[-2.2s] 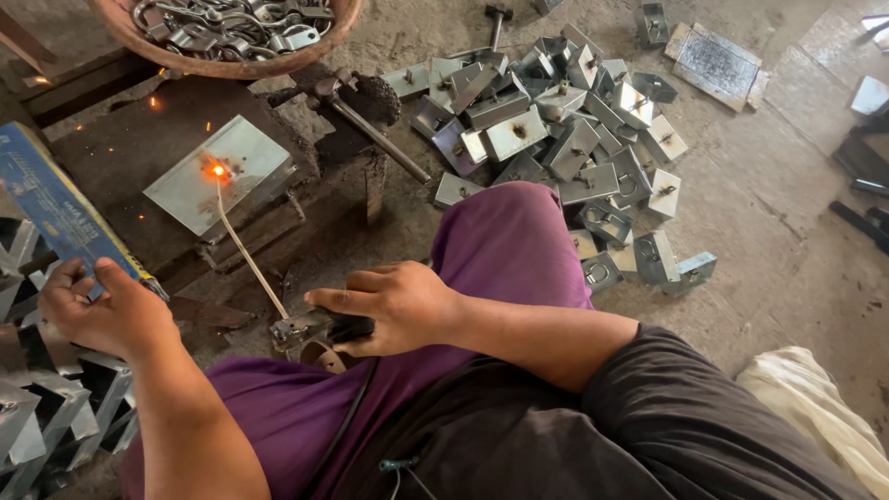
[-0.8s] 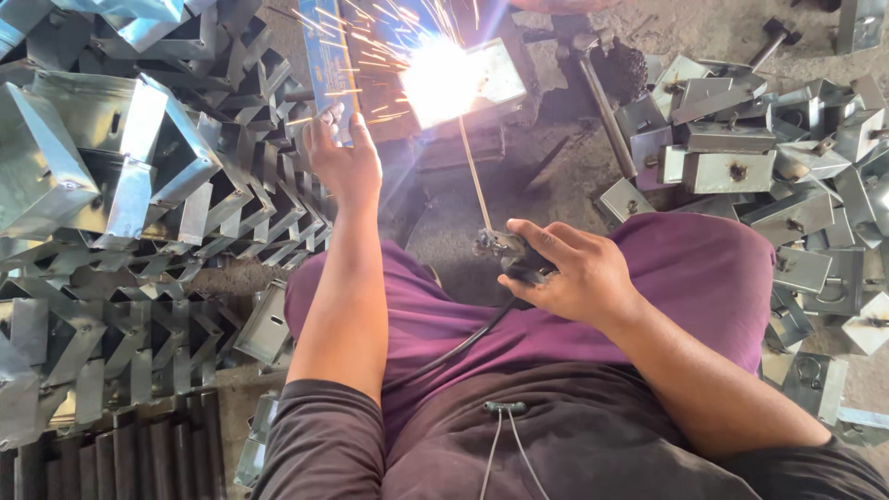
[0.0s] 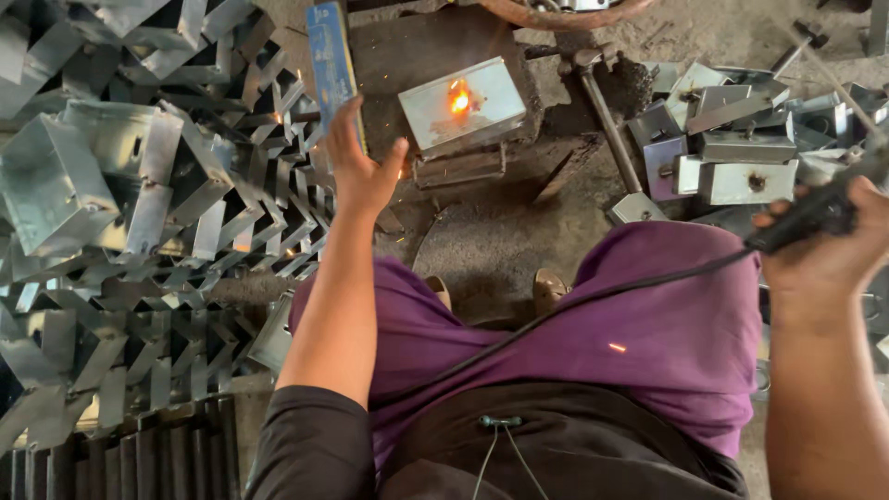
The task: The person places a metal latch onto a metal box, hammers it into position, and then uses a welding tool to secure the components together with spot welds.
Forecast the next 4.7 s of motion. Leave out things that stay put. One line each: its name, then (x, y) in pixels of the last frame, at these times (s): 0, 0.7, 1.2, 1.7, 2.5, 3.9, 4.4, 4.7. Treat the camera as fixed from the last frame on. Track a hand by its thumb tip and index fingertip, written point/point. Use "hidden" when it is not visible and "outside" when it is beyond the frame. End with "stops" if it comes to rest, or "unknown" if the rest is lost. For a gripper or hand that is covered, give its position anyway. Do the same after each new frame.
galvanized metal box: (463, 107) (426, 109) (383, 95) (438, 139) hidden hidden hidden hidden
galvanized metal box: (53, 183) (53, 183) (53, 183) (53, 183) (53, 183) (53, 183) (53, 183) outside
welding electrode holder with rod and cable: (820, 211) (726, 328) (743, 316) stops
left hand: (403, 143)/(356, 97) (406, 159)/(392, 94) (365, 134)/(349, 119) (442, 174)/(467, 124) (532, 196)/(525, 172) (491, 254)/(472, 196) (253, 148)/(242, 147) (102, 200)/(77, 211)
right hand: (872, 191)/(840, 182) (734, 319)/(711, 324) (742, 364)/(732, 371) (764, 373)/(756, 376) (817, 295)/(811, 291) (502, 222)/(509, 217) (495, 195)/(499, 182) (494, 200)/(496, 185)

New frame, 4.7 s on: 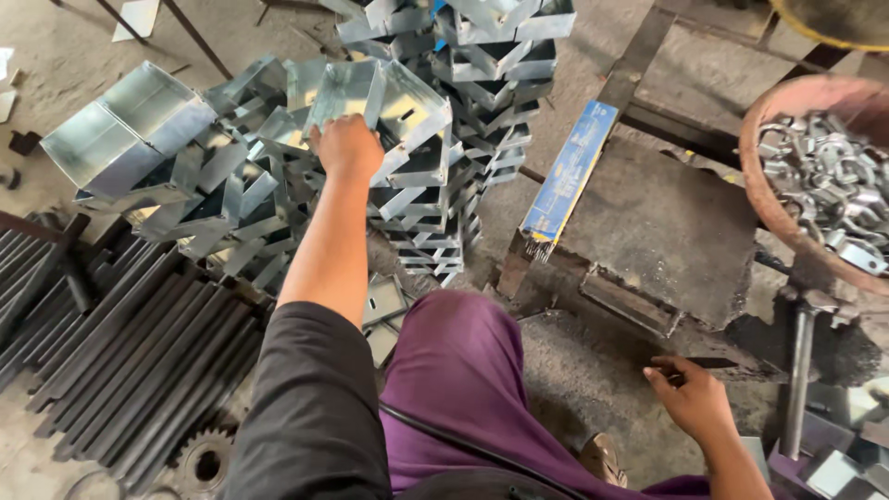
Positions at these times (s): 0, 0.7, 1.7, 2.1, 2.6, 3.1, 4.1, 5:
galvanized metal box: (344, 100) (657, 285) (709, 345) (709, 345) (709, 345) (676, 317) stops
metal ring latch: hidden hidden hidden (843, 261) (753, 347) (672, 287) (691, 292) (680, 304)
steel ball-peen hammer: (802, 368) (802, 368) (802, 368) (802, 368) (802, 368) (836, 355) outside outside
left hand: (376, 133)/(356, 127) (661, 322)/(643, 320) (839, 279)/(877, 256) (845, 293)/(831, 256) (781, 308)/(765, 324) (701, 255)/(689, 247) (715, 269)/(706, 268) (685, 274)/(693, 241)
right hand: (648, 372)/(657, 360) (700, 371)/(711, 363) (687, 383)/(701, 362) (721, 376)/(720, 363) (757, 385)/(759, 375) (802, 382)/(850, 376) outside outside

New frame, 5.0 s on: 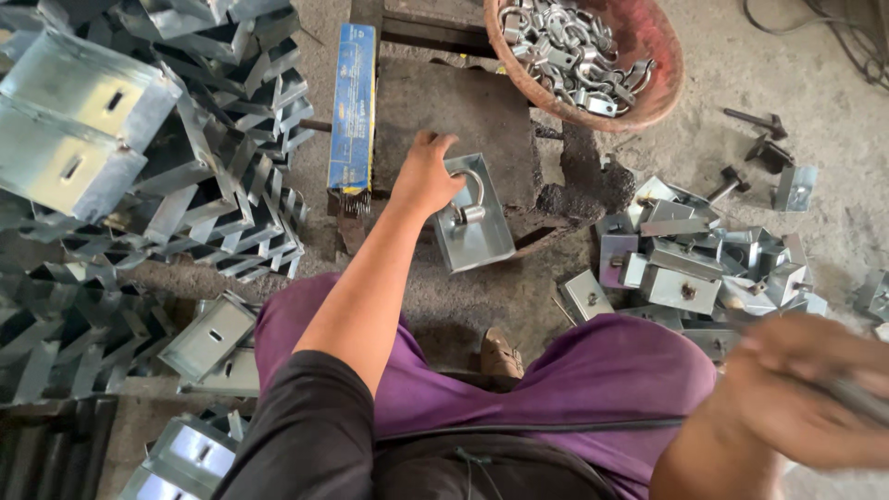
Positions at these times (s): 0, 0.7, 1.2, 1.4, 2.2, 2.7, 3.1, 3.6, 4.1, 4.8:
galvanized metal box: (472, 215) (471, 196) (474, 199) (474, 201) (490, 142) (451, 153) (442, 145) (444, 141) (448, 144) (438, 150)
metal ring latch: (468, 201) (464, 181) (464, 186) (461, 186) (470, 108) (443, 142) (439, 131) (445, 128) (446, 130) (434, 139)
steel ball-peen hammer: (850, 396) (563, 251) (581, 208) (651, 191) (607, 192) (600, 195) (588, 210) stops
welding electrode holder with rod and cable: hidden hidden hidden hidden hidden hidden hidden (679, 429) (781, 344) (652, 253)
left hand: (460, 173)/(453, 138) (450, 155)/(436, 146) (447, 161)/(431, 150) (446, 163)/(432, 149) (465, 160)/(458, 166) (444, 148)/(442, 120) (441, 132)/(437, 128) (445, 123)/(445, 120) (439, 121)/(440, 114) (427, 132)/(424, 127)
right hand: (861, 371)/(812, 323) (557, 301)/(544, 298) (573, 255)/(559, 280) (638, 250)/(613, 267) (610, 237)/(623, 214) (592, 236)/(604, 217) (660, 295)/(681, 274) (657, 394)/(644, 392) (807, 321)/(801, 313) (561, 281)/(600, 267)

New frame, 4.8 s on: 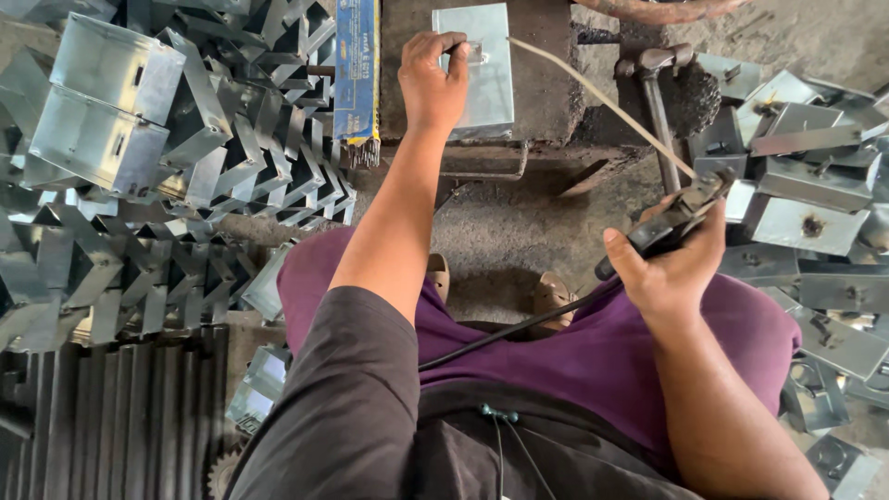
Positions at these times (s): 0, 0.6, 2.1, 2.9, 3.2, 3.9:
welding electrode holder with rod and cable: (670, 222) (645, 220) (639, 220) (644, 219) stops
right hand: (610, 230)/(671, 208) (599, 232)/(651, 195) (592, 232)/(642, 211) (597, 232)/(645, 200) (590, 230)/(642, 212) (595, 228)/(643, 201)

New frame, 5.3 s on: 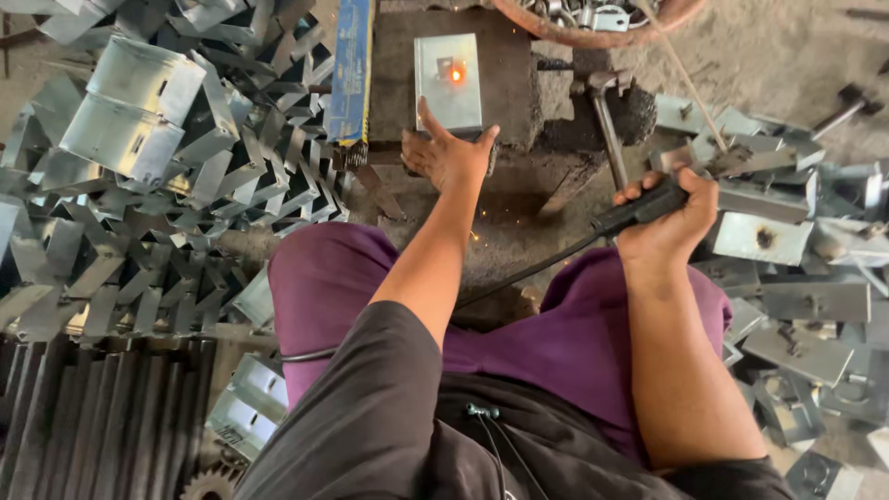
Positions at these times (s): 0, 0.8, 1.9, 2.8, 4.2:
galvanized metal box: (449, 86) (471, 77) (501, 89) (484, 103) (485, 103)
metal ring latch: (450, 71) (471, 101) (509, 60) (499, 88) hidden
welding electrode holder with rod and cable: (660, 201) (728, 198) (708, 197) (687, 169) (659, 195)
left hand: (494, 129)/(416, 98) (423, 131)/(495, 126) (468, 124)/(437, 59) (429, 153)/(423, 73) (430, 147)/(427, 71)
right hand: (692, 173)/(674, 168) (757, 172)/(742, 171) (723, 161)/(737, 156) (653, 171)/(681, 149) (646, 177)/(659, 162)

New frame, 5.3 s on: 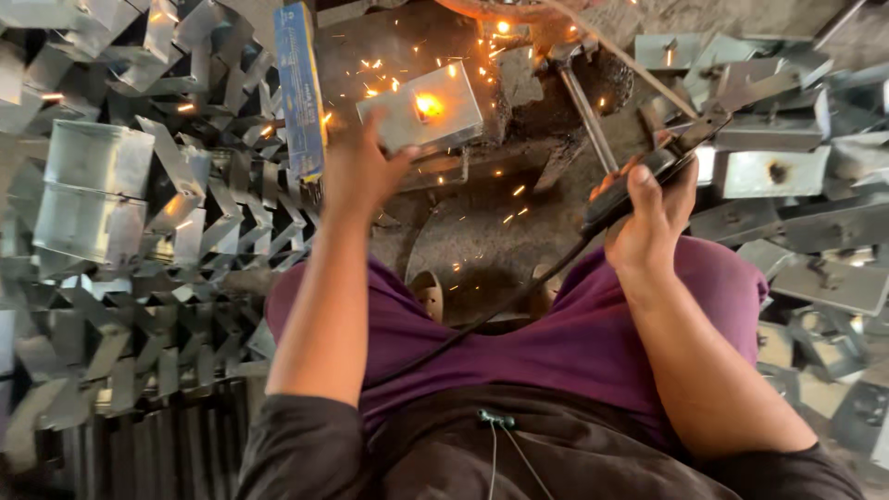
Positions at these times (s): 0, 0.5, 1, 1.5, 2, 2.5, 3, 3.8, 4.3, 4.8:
galvanized metal box: (421, 114) (418, 104) (418, 104) (418, 104) (418, 104) (418, 104) (418, 104) (409, 108) (441, 114) (860, 242)
metal ring latch: (425, 106) (366, 121) hidden hidden hidden hidden hidden (362, 114) (517, 110) outside
welding electrode holder with rod and cable: (646, 174) (425, 297) (398, 267) (397, 263) (391, 260) (393, 257) (394, 253) (811, 255) (745, 330) (702, 327)
left hand: (417, 157)/(383, 111) (498, 245)/(494, 215) (520, 229)/(518, 220) (519, 227)/(517, 216) (523, 225)/(521, 212) (517, 224)/(516, 210) (513, 225)/(511, 208) (399, 152)/(349, 87) (413, 146)/(405, 68) (706, 292)/(752, 178)
right hand: (637, 168)/(662, 135) (412, 327)/(421, 267) (393, 290)/(389, 237) (393, 290)/(388, 236) (387, 287)/(382, 231) (388, 283)/(389, 231) (387, 283)/(385, 226) (869, 227)/(821, 215) (767, 320)/(748, 340) (737, 353)/(727, 368)

